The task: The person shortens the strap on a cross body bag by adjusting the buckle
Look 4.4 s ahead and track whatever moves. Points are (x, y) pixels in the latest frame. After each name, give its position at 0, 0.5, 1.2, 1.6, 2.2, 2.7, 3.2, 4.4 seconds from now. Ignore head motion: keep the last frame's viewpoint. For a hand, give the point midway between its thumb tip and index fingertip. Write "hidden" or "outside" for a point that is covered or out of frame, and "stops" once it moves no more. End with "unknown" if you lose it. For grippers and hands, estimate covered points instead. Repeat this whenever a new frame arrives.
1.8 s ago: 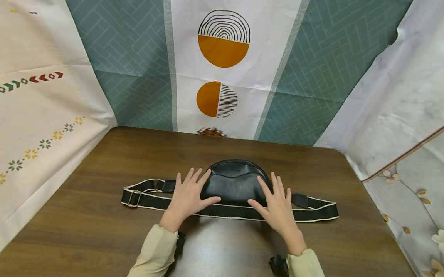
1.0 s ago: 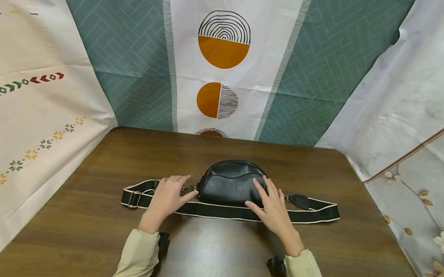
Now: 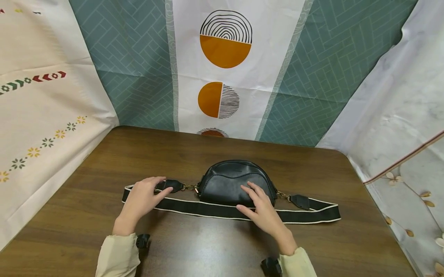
left hand: (166, 185) (158, 185) (145, 186) (141, 189) (136, 201) (136, 201) (136, 201) (146, 195)

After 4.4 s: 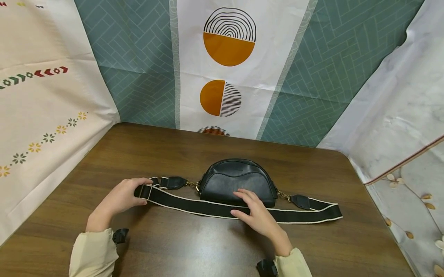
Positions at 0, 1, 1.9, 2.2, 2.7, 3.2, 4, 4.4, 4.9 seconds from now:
left hand: (147, 193) (170, 195) (196, 201) (203, 204) (209, 208) (213, 210) (217, 212) (219, 213) (221, 208)
right hand: (230, 203) (227, 204) (224, 203) (223, 202) (221, 202) (220, 204) (224, 213) (227, 213) (228, 209)

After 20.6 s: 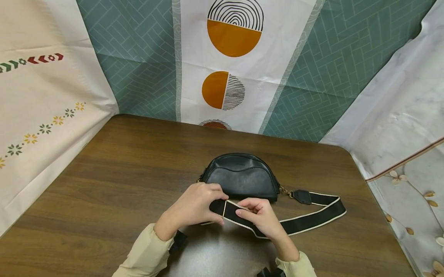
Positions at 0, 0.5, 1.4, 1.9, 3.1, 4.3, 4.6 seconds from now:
black bag strap with white edging and buckle: (234, 215) (238, 220) (234, 209) (232, 206) (233, 200) (237, 199) (237, 199)
left hand: (224, 213) (229, 216) (235, 210) (233, 207) (213, 203) (215, 207) (217, 206)
right hand: (235, 212) (230, 210) (226, 211) (227, 206) (234, 205) (236, 201) (236, 201)

